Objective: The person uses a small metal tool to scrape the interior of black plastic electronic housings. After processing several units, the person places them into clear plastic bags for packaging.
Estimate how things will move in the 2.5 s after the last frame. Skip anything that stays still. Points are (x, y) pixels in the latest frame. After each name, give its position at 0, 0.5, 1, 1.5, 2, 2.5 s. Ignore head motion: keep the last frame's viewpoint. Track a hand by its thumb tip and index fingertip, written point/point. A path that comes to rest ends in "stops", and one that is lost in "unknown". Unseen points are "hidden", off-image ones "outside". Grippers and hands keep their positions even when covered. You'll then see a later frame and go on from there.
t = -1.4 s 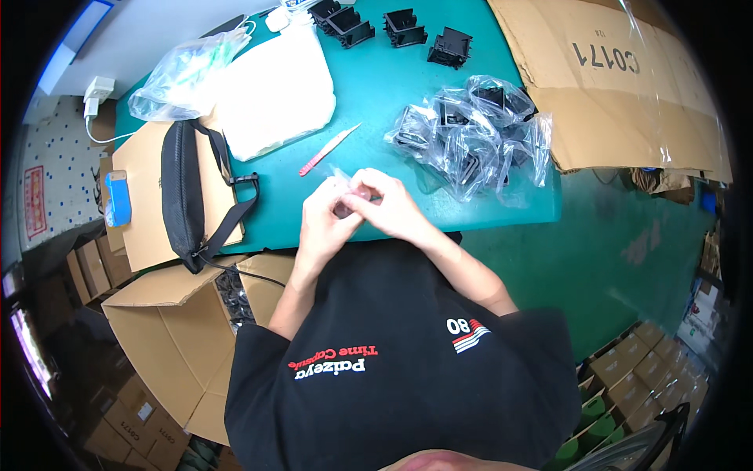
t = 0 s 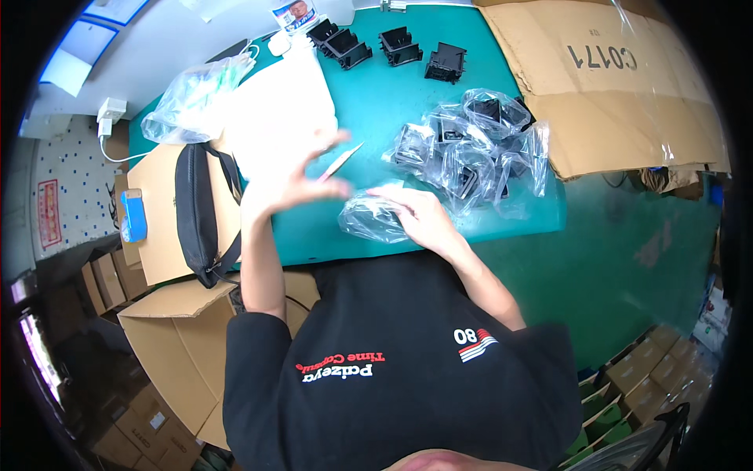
clear plastic bag: (374, 215) (381, 213) (358, 193) (371, 177) (360, 184) (365, 178)
black plastic housing: (347, 48) (357, 56) (361, 225) (361, 215) (357, 201) (358, 181)
left hand: (347, 169)/(343, 130) (352, 74)/(345, 61) (343, 242)/(350, 207) (351, 235)/(348, 199) (354, 215)/(341, 193) (371, 195)/(343, 173)
right hand: (392, 202)/(376, 183) (396, 193)/(385, 190) (374, 189)/(358, 186) (395, 189)/(390, 160) (381, 212)/(381, 197) (367, 215)/(379, 203)

